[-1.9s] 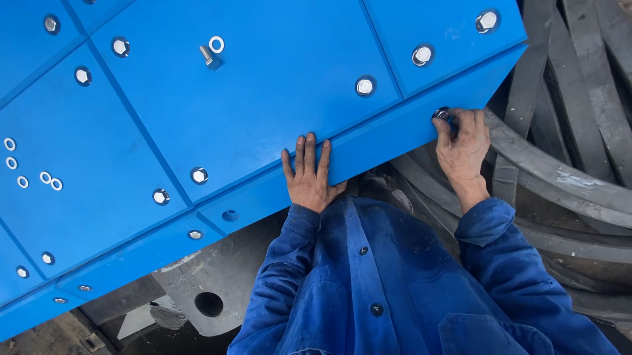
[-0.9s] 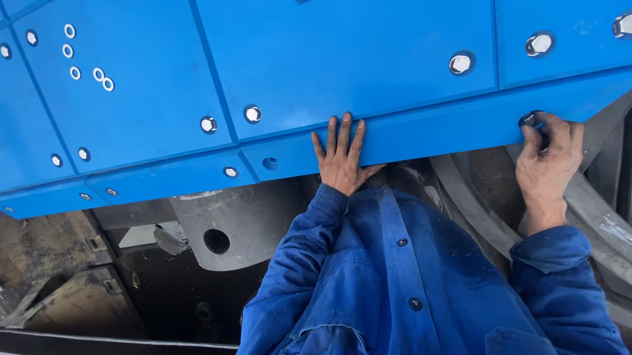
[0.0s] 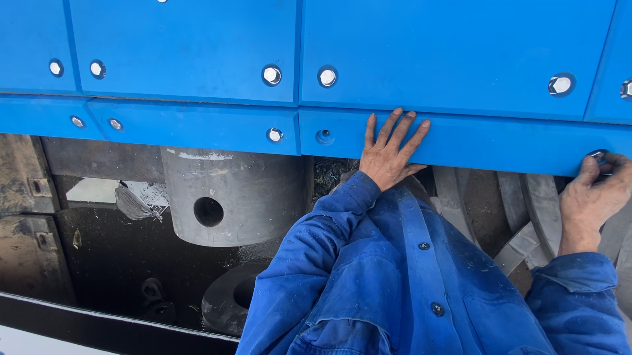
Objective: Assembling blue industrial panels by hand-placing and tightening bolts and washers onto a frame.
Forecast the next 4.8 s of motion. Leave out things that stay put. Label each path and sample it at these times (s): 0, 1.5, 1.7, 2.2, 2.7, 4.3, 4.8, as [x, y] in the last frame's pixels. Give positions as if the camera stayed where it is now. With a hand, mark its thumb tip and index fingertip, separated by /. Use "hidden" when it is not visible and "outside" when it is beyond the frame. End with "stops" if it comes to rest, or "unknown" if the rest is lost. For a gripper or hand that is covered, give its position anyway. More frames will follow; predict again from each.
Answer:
silver hex bolt: [597, 157] [595, 159] [597, 158] [593, 160] [598, 158] hidden [568, 165]
long blue edge panel: [469, 143] [466, 145] [466, 144] [464, 147] [467, 145] [439, 148] [439, 148]
left hand: [425, 173]/[428, 127] [424, 175]/[430, 127] [423, 175]/[430, 128] [422, 176]/[430, 128] [422, 177]/[431, 128] [317, 164]/[304, 117] [319, 161]/[300, 114]
right hand: [588, 174]/[600, 169] [587, 176]/[597, 167] [589, 174]/[597, 169] [588, 178]/[599, 169] [590, 175]/[601, 171] outside [414, 10]/[415, 4]

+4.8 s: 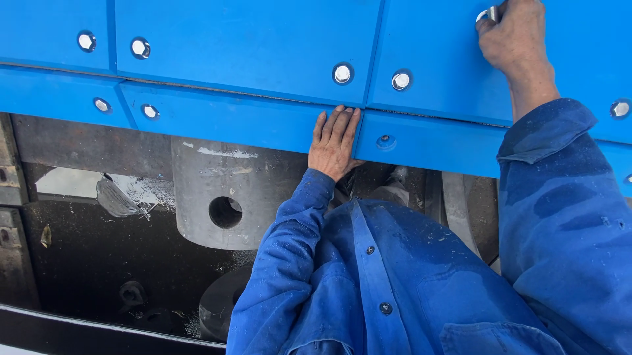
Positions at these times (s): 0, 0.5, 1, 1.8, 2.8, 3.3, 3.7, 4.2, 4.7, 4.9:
silver hex bolt: [493, 14] [448, 111] [414, 138] hidden [380, 142] stops
silver flat washer: [482, 17] [433, 125] [383, 140] hidden hidden hidden hidden hidden hidden hidden
right hand: [490, 20]/[493, 14] [427, 112]/[432, 107] [401, 143]/[414, 134] [376, 151]/[381, 143] stops

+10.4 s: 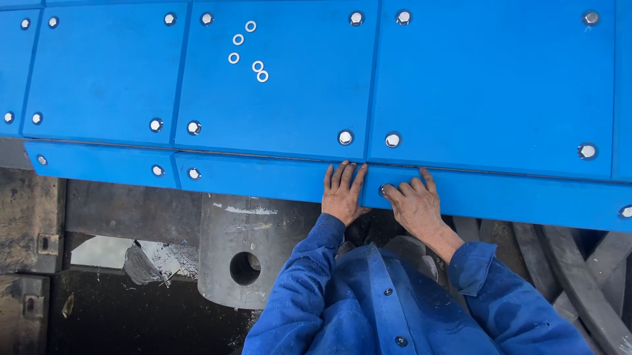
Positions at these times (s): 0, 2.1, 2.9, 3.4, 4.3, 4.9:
silver hex bolt: [384, 190] hidden [392, 202] stops
silver hex bolt: hidden hidden [395, 250] [329, 310] [358, 297] [377, 293]
silver hex bolt: hidden hidden hidden [338, 316] [369, 305] [387, 296]
left hand: [370, 207]/[365, 166] [348, 65]/[326, 41] [330, 234]/[351, 221] [316, 284]/[333, 284] [340, 286]/[353, 285] [347, 280]/[369, 267]
right hand: [387, 197]/[388, 191] outside [387, 237]/[388, 246] [345, 334]/[328, 315] [381, 322]/[362, 300] [387, 314]/[361, 291]

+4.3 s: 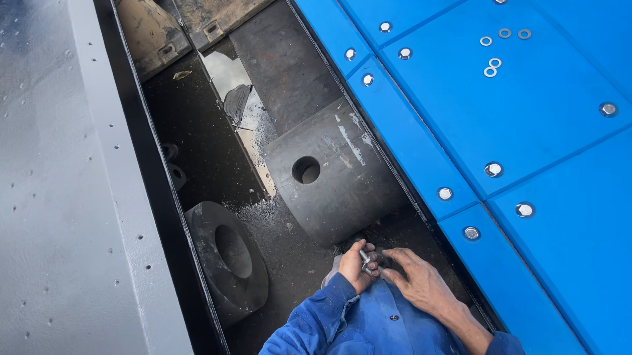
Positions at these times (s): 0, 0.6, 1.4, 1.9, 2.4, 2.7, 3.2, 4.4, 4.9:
silver hex bolt: [364, 257] [390, 264] [429, 242] [406, 255] [394, 257] [527, 244] [581, 180] [573, 171] [573, 171]
silver hex bolt: [367, 268] [396, 271] [424, 253] [406, 260] [388, 267] [533, 255] hidden [590, 187] [590, 187]
long blue edge panel: [523, 308] [523, 308] [523, 308] [523, 308] [523, 308] [523, 308] [523, 308] [554, 308] [555, 321]
left hand: [362, 239]/[370, 248] [375, 240]/[397, 250] [382, 244]/[398, 251] [319, 290]/[312, 291] [288, 253]/[288, 255] [323, 230]/[323, 228] [422, 225]/[402, 219] [433, 207]/[398, 161] [432, 234]/[474, 200]
right hand: [385, 272]/[385, 252] [389, 276]/[387, 249] [429, 248]/[425, 234] [403, 235]/[403, 240] [390, 256]/[390, 248] [510, 240]/[523, 230] [563, 194]/[593, 177] [444, 227]/[484, 206] [446, 251]/[498, 227]

